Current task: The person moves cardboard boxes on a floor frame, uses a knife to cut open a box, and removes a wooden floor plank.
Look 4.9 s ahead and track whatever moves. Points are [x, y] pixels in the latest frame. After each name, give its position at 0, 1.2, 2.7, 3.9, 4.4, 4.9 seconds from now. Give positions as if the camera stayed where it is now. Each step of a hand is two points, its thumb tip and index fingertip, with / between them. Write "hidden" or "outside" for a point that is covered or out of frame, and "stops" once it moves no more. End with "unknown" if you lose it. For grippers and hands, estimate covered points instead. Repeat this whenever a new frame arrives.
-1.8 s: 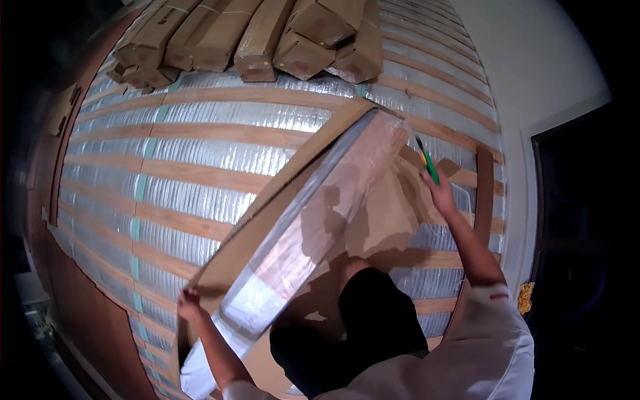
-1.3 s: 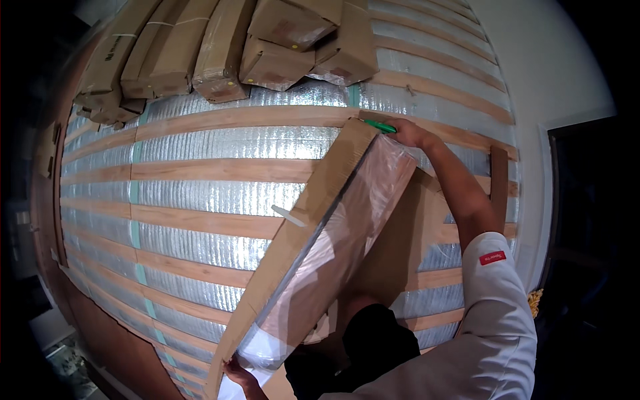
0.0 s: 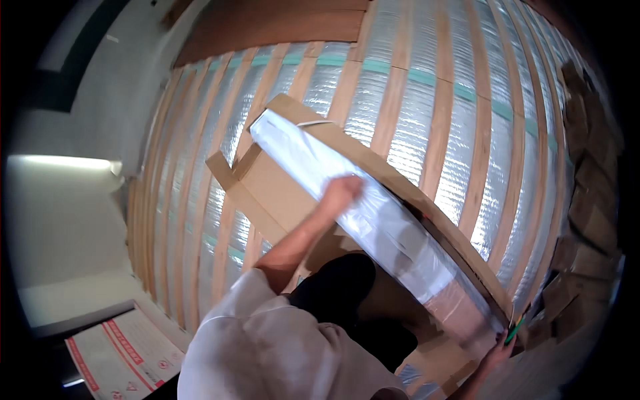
green utility knife: [514, 333] hidden [309, 155] [474, 335] [491, 383] [403, 365]
long cardboard flooring box: [375, 235] [391, 213] [401, 214] stops
left hand: [359, 181]/[360, 186] [275, 121]/[265, 115] [275, 129]/[268, 122] [314, 177]/[320, 169] [354, 225]/[361, 221] [353, 241]/[367, 234]
right hand: [507, 332]/[510, 328] [322, 89]/[322, 90] [334, 167]/[344, 161] [479, 347]/[482, 336] [487, 392]/[492, 386] [397, 367]/[401, 372]

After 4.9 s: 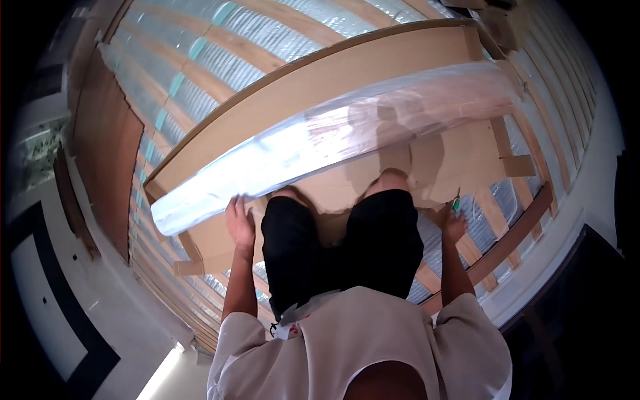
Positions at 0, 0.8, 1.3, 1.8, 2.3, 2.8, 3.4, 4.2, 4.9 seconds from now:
green utility knife: [456, 204] [444, 216] stops
white and clear plastic wrapping: [315, 137] [301, 157] [292, 165] [267, 167] [250, 188] [231, 197] [271, 138] stops
reddish-brown wooden floor plank: hidden [294, 157] [294, 157] [294, 157] [294, 157] [294, 157] [294, 157] [343, 152] [315, 154]
left hand: [249, 210]/[243, 196] [275, 224]/[277, 219] [263, 237]/[258, 229] [220, 235]/[218, 233] [204, 250]/[212, 247] [188, 273]/[187, 264] [213, 224]/[203, 214] [238, 217]/[222, 180] [248, 236]/[240, 226]
right hand: [452, 212]/[463, 211] [412, 171]/[410, 165] [369, 155]/[366, 146] [311, 151]/[304, 136] [299, 119]/[304, 109] [286, 103]/[291, 89] [297, 199]/[284, 183] [310, 184]/[285, 151] [287, 198]/[260, 169]

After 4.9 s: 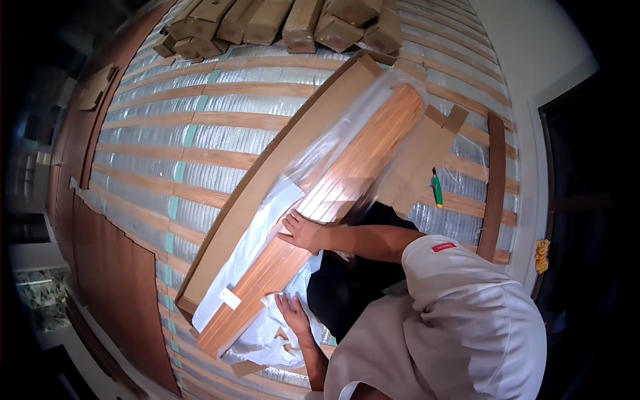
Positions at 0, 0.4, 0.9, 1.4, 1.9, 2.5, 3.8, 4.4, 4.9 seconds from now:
reddish-brown wooden floor plank: [315, 215] [321, 250] [342, 328] [303, 337] [302, 332] [361, 290] [346, 291] [312, 306] [288, 292]
long white foam strip: hidden [310, 216] [323, 333] [276, 322] [175, 288] [505, 104] [489, 238] [458, 232] [451, 234]
left hand: [294, 298]/[282, 294] [266, 332]/[266, 312] [291, 347]/[296, 347] [305, 342]/[291, 325] [294, 338]/[306, 311] [293, 322]/[313, 325] [298, 353]/[294, 334] [298, 364]/[290, 338] [282, 330]/[278, 309]
right hand: [313, 247]/[281, 232] [317, 270]/[291, 264] [385, 325]/[359, 316] [357, 239]/[352, 233] [131, 148]/[125, 150] [529, 56]/[525, 57] [424, 194]/[420, 188] [371, 233]/[372, 229] [361, 260]/[369, 245]

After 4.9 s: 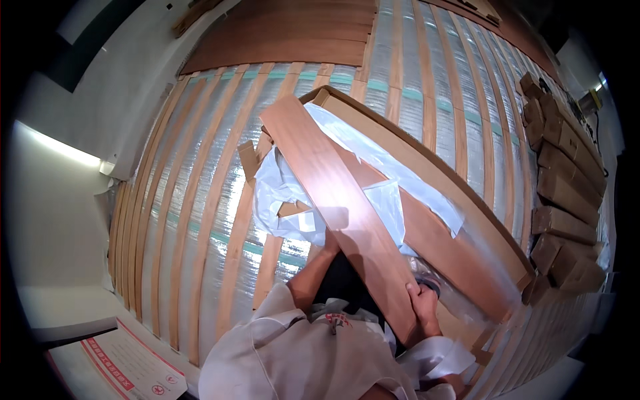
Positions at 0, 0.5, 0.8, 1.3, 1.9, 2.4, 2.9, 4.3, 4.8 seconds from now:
white and clear plastic wrapping: [380, 200] [319, 203] [418, 225] stops
reddish-brown wooden floor plank: [345, 210] [388, 196] [365, 190] [347, 182] [415, 233] [424, 254] [360, 272] [431, 346] [387, 392]
reddish-brown wooden floor plank: [415, 222] [415, 222] [415, 222] [416, 232] [417, 242] [425, 275] [392, 302] [432, 352] outside
long white foam strip: [435, 358] [438, 360] [450, 326] [434, 257] [437, 301] [402, 329] [406, 354] [397, 399] outside
left hand: [323, 207]/[342, 203] [287, 262]/[287, 260] [332, 200]/[341, 203] [321, 185]/[315, 189] [333, 181]/[339, 184] [313, 213]/[321, 211] [272, 276]/[271, 256] [334, 338]/[323, 318] [359, 386]/[315, 366]
right hand: [408, 286]/[416, 291] [438, 279]/[446, 286] [431, 245]/[442, 254] [393, 195]/[406, 201] [423, 240]/[424, 243] [450, 288]/[445, 284] [445, 312]/[449, 298] [425, 358]/[427, 347] [421, 389]/[425, 382]

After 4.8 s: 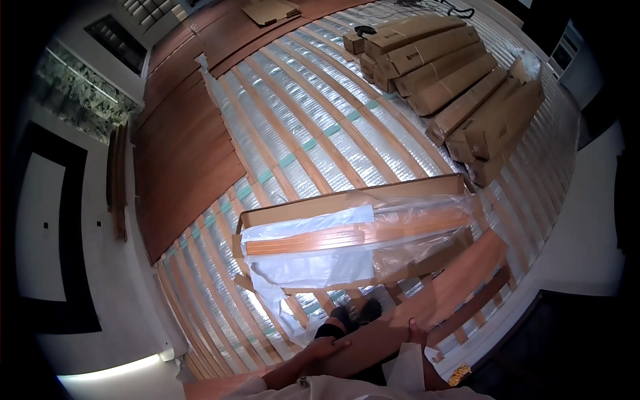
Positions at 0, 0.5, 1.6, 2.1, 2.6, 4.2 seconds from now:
reddish-brown wooden floor plank: [385, 335] [345, 308] outside outside outside [266, 49]
reddish-brown wooden floor plank: [385, 341] [348, 314] outside [241, 6] outside [269, 54]
long white foam strip: [407, 368] [426, 344] hidden hidden hidden hidden
left hand: [349, 342]/[338, 347] [318, 313]/[300, 306] outside/[186, 4] outside/[183, 1] outside/[197, 2] [251, 68]/[251, 69]
right hand: [413, 319]/[419, 313] [413, 283]/[409, 293] outside [339, 22]/[318, 25] outside [304, 36]/[304, 37]

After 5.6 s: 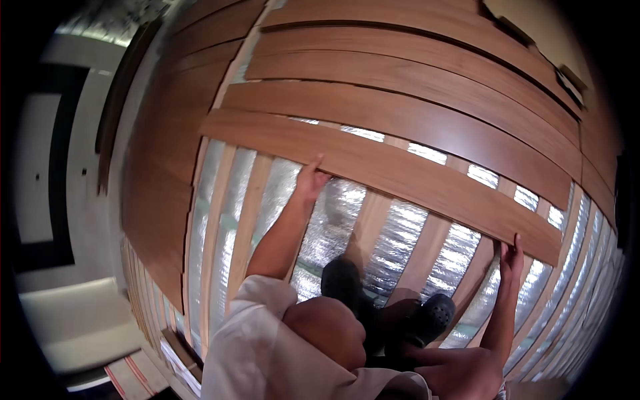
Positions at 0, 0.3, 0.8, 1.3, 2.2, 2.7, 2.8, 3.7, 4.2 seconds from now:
long cardboard flooring box: [182, 355] [182, 355] [182, 355] [182, 355] [182, 355] [182, 355] [182, 355] [182, 355] [223, 386]
white and clear plastic wrapping: [178, 365] [178, 365] [178, 365] [178, 365] [178, 365] [178, 365] [178, 365] [208, 390] [217, 382]
reddish-brown wooden floor plank: [390, 170] [381, 168] [394, 154] [291, 143] [291, 143] [291, 143] [291, 143] hidden hidden
left hand: [320, 156]/[324, 151] [330, 151]/[335, 156] [325, 139]/[326, 151] [304, 233]/[299, 232] [284, 381]/[285, 383] [261, 380]/[260, 382] [255, 385]/[255, 386] [252, 377]/[250, 379] [253, 374]/[250, 376]
right hand: [519, 236]/[514, 230] [521, 227]/[512, 225] [510, 209]/[504, 218] [482, 208]/[475, 218] [429, 176]/[437, 179] [266, 207]/[275, 203] [205, 239]/[209, 232] [186, 368]/[183, 370] [199, 355]/[199, 353]

